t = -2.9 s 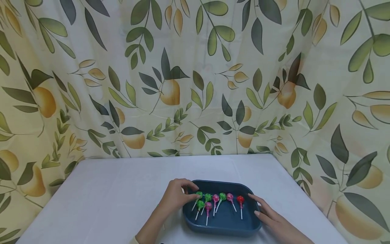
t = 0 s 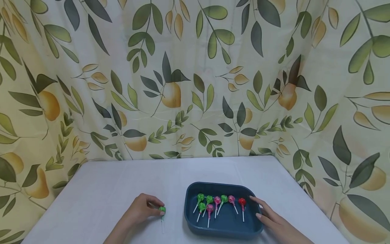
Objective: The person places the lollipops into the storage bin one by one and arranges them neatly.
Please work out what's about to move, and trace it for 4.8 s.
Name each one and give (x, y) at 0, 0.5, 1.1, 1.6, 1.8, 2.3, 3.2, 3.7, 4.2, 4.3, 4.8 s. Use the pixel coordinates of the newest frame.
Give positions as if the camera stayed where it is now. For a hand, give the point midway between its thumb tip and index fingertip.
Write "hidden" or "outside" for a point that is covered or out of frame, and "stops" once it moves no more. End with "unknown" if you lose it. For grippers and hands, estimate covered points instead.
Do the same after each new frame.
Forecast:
green lollipop: (162, 213) (163, 213) (164, 210) (165, 204) (166, 200) (170, 194) (182, 193) (192, 192) (201, 194) (204, 195) (212, 200)
left hand: (171, 210) (172, 211) (173, 208) (174, 201) (176, 198) (180, 191) (192, 190) (201, 190) (211, 191) (213, 191) (222, 197)

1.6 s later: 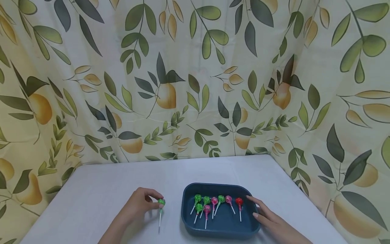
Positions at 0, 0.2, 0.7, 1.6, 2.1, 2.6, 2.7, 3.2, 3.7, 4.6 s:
green lollipop: (161, 206) (163, 202) (167, 196) (179, 194) (189, 193) (198, 195) (200, 196) (209, 200) (211, 202) (215, 207)
left hand: (171, 203) (172, 200) (176, 193) (188, 191) (198, 191) (207, 191) (209, 192) (219, 198) (220, 200) (224, 204)

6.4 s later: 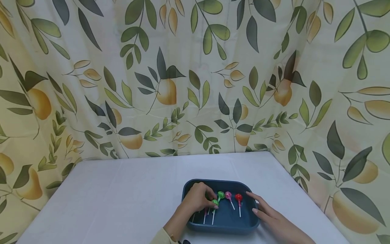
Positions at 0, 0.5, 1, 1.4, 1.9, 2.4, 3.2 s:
left hand: (224, 203) (224, 203) (224, 203) (224, 201) (225, 195) (222, 190) (188, 186)

